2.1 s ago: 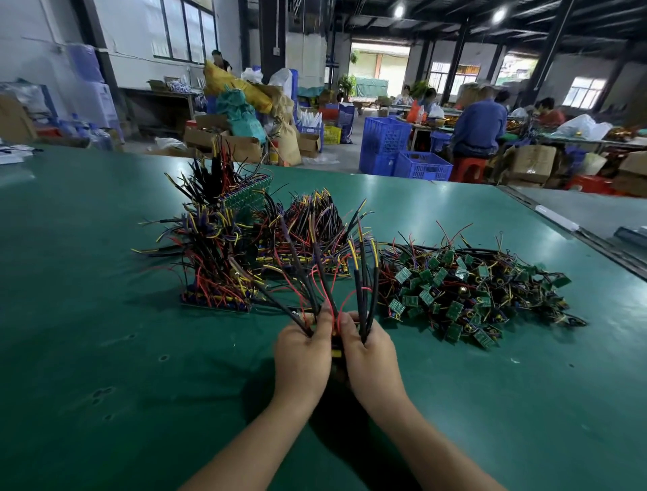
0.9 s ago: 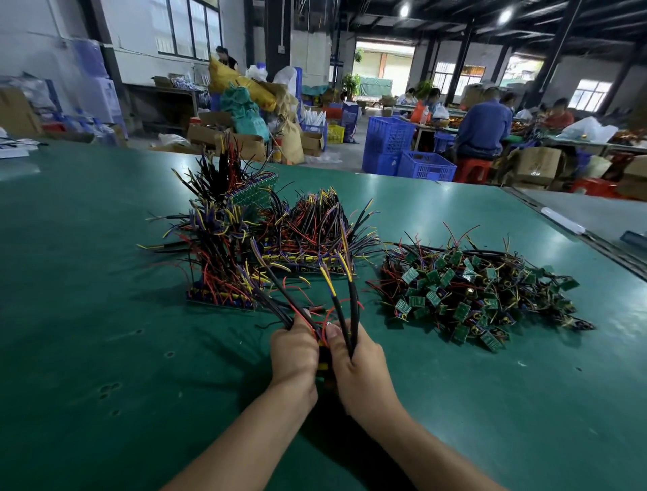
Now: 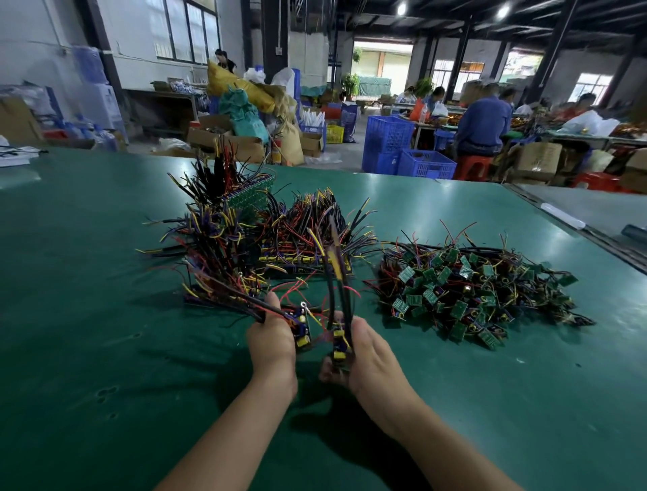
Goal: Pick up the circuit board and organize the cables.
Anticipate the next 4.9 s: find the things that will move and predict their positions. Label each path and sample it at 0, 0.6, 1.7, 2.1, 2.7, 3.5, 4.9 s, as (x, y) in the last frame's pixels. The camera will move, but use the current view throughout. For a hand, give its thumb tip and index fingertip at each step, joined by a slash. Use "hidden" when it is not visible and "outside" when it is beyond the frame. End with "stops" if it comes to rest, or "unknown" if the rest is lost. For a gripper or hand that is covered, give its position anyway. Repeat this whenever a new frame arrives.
small circuit board pair with wires: (340, 344) (424, 314) (364, 316) (361, 326) (364, 342) (362, 354) (366, 332)
circuit board strip with wires: (299, 326) (286, 326) (279, 336) stops
left hand: (269, 289)/(285, 312) (268, 296)/(273, 323) (349, 317)/(356, 321) (351, 326)/(352, 326) (358, 342)/(362, 336) (357, 351)/(360, 345) (347, 336)/(357, 331)
right hand: (353, 321)/(323, 320) (427, 292)/(420, 285) (371, 323)/(370, 300) (374, 318)/(371, 308) (367, 330)/(365, 347) (364, 339)/(363, 357) (377, 317)/(372, 321)

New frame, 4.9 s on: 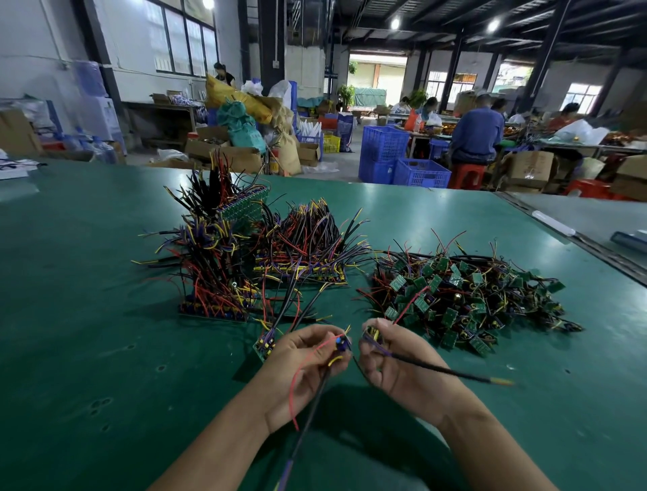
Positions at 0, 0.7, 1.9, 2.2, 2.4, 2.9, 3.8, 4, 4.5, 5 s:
small circuit board pair with wires: (356, 340) (338, 326) (325, 337) (328, 354) (342, 367) (357, 381) (452, 227) (437, 257) hidden hidden
left hand: (337, 344)/(347, 340) (319, 324)/(320, 318) (327, 324)/(317, 310) (349, 378)/(330, 317) (355, 402)/(332, 316) (372, 412)/(353, 332) (343, 336)/(368, 361) (347, 339)/(369, 361) (360, 342)/(363, 357) (283, 320)/(265, 338)
right hand: (366, 325)/(361, 329) (367, 331)/(345, 316) (328, 359)/(315, 321) (364, 369)/(331, 337) (337, 369)/(329, 362) (358, 375)/(355, 369) (439, 223)/(447, 216) (427, 254)/(434, 248) (410, 282)/(431, 259) (356, 339)/(349, 336)

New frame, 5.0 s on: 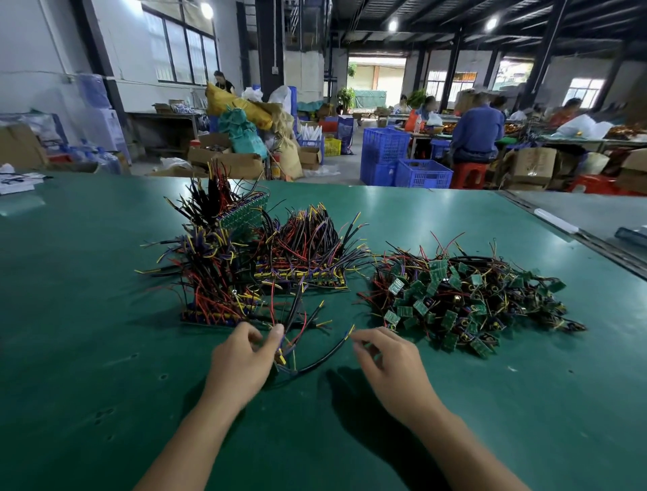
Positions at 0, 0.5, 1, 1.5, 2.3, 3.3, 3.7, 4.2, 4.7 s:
circuit board strip with wires: (276, 351) (324, 344) (336, 354) (337, 363) (339, 366) (301, 330) (280, 325) (272, 339) (274, 341)
small circuit board pair with wires: hidden hidden hidden hidden hidden (363, 342) (392, 318) (390, 314) (347, 340)
left hand: (282, 326)/(265, 345) (314, 348)/(312, 331) (328, 344)/(328, 345) (340, 355)/(340, 357) (340, 371)/(331, 365) (306, 327)/(310, 326) (279, 314)/(277, 314) (283, 325)/(274, 323) (346, 348)/(348, 345)
right hand: (355, 344)/(347, 340) (349, 345)/(345, 351) (346, 356)/(349, 368) (335, 356)/(326, 358) (336, 360)/(333, 372) (361, 338)/(356, 331) (401, 307)/(398, 301) (392, 315)/(385, 305) outside/(280, 478)

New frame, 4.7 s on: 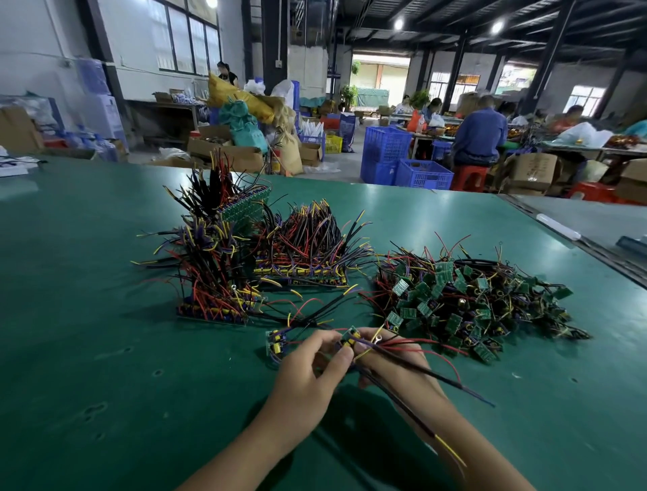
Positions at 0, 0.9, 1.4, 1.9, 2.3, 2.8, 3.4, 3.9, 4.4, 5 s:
small circuit board pair with wires: (350, 341) (339, 346) (311, 334) (315, 333) (330, 341) (341, 355) (345, 362) (346, 356) (352, 354) (344, 354)
left hand: (350, 350)/(352, 346) (345, 361)/(333, 350) (316, 342)/(309, 333) (323, 345)/(316, 323) (327, 363)/(337, 333) (331, 360)/(343, 344) (321, 349)/(327, 342) (354, 347)/(348, 349) (359, 343)/(343, 372) (345, 338)/(357, 369)
right hand: outside/(275, 482) (350, 340)/(337, 360) (358, 376)/(372, 396) (417, 299)/(362, 332) (359, 348)/(357, 372) (358, 339)/(342, 341) (349, 348)/(345, 349) (353, 339)/(344, 358) (352, 339)/(351, 372) (358, 343)/(348, 356)

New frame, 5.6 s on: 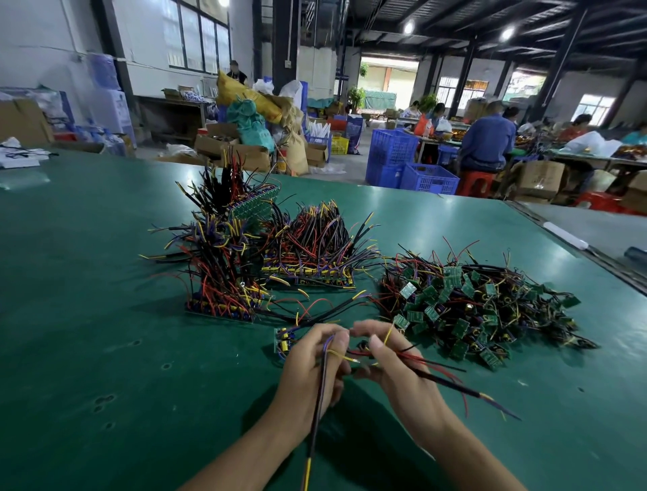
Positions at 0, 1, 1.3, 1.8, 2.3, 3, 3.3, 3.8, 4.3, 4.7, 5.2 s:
small circuit board pair with wires: (350, 349) (348, 360) (349, 370) (352, 369) (361, 369) (343, 373) (341, 373) (342, 377) (342, 361) (446, 246) (463, 272)
left hand: (349, 336)/(356, 339) (372, 362)/(365, 351) (353, 354)/(358, 367) (362, 373)/(365, 393) (395, 380)/(370, 340) (328, 330)/(331, 333) (314, 312)/(316, 319) (317, 312)/(322, 324) (297, 306)/(317, 319) (345, 332)/(358, 339) (348, 329)/(341, 364)
right hand: (368, 340)/(350, 332) (354, 365)/(342, 323) (327, 393)/(332, 332) (342, 351)/(347, 368) (346, 365)/(343, 335) (333, 387)/(328, 336) (340, 376)/(325, 359) (342, 384)/(327, 371) (343, 364)/(340, 351) (438, 247)/(437, 237) (461, 265)/(458, 286)

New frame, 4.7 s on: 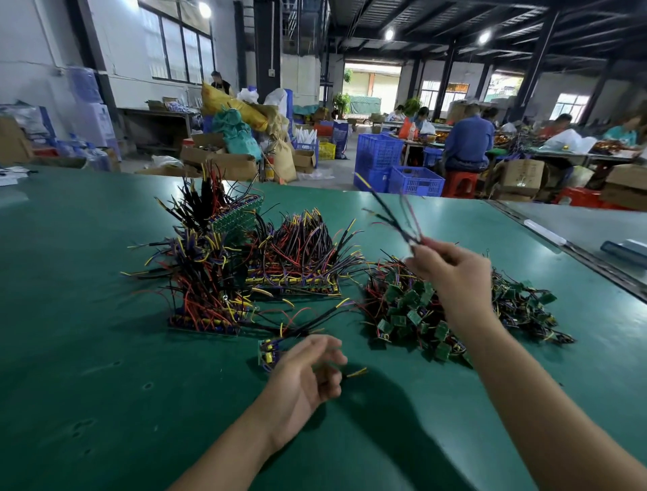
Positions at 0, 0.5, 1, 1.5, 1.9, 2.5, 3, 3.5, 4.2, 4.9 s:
circuit board strip with wires: (269, 353) (269, 353) (263, 346) (276, 343) (312, 344) (337, 361) (335, 365) (333, 370) (334, 374) (332, 369)
small circuit board pair with wires: (423, 251) (443, 275) hidden hidden hidden hidden hidden hidden hidden hidden
left hand: (327, 342)/(341, 348) (329, 338)/(324, 374) (271, 330)/(262, 323) (290, 337)/(285, 335) (313, 337)/(303, 338) (334, 348)/(329, 355) (333, 345)/(336, 365) (331, 346)/(343, 377) (329, 345)/(351, 387) (330, 342)/(353, 377)
right hand: (415, 252)/(413, 243) (441, 268)/(440, 288) (361, 330)/(358, 332) (348, 363)/(337, 355) (324, 375)/(338, 402) (342, 349)/(337, 364) (338, 355)/(331, 369) (335, 355)/(341, 410) (336, 353)/(335, 394) (336, 348)/(337, 398)

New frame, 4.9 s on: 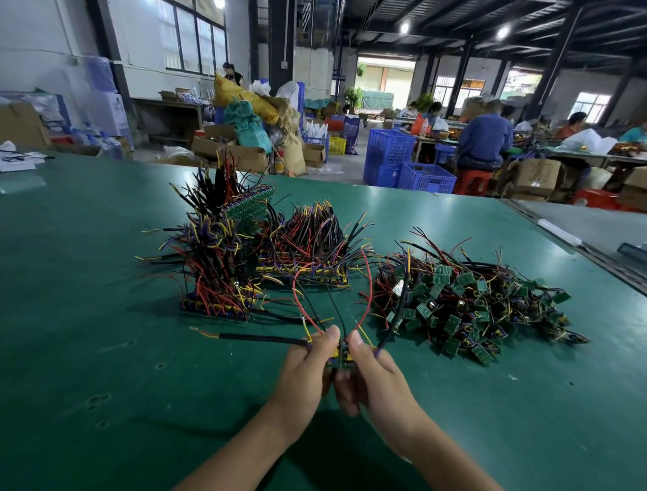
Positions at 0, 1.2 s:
left hand: (340, 329)/(361, 364) (340, 336)/(348, 377)
right hand: (346, 334)/(346, 384) (361, 334)/(341, 352)

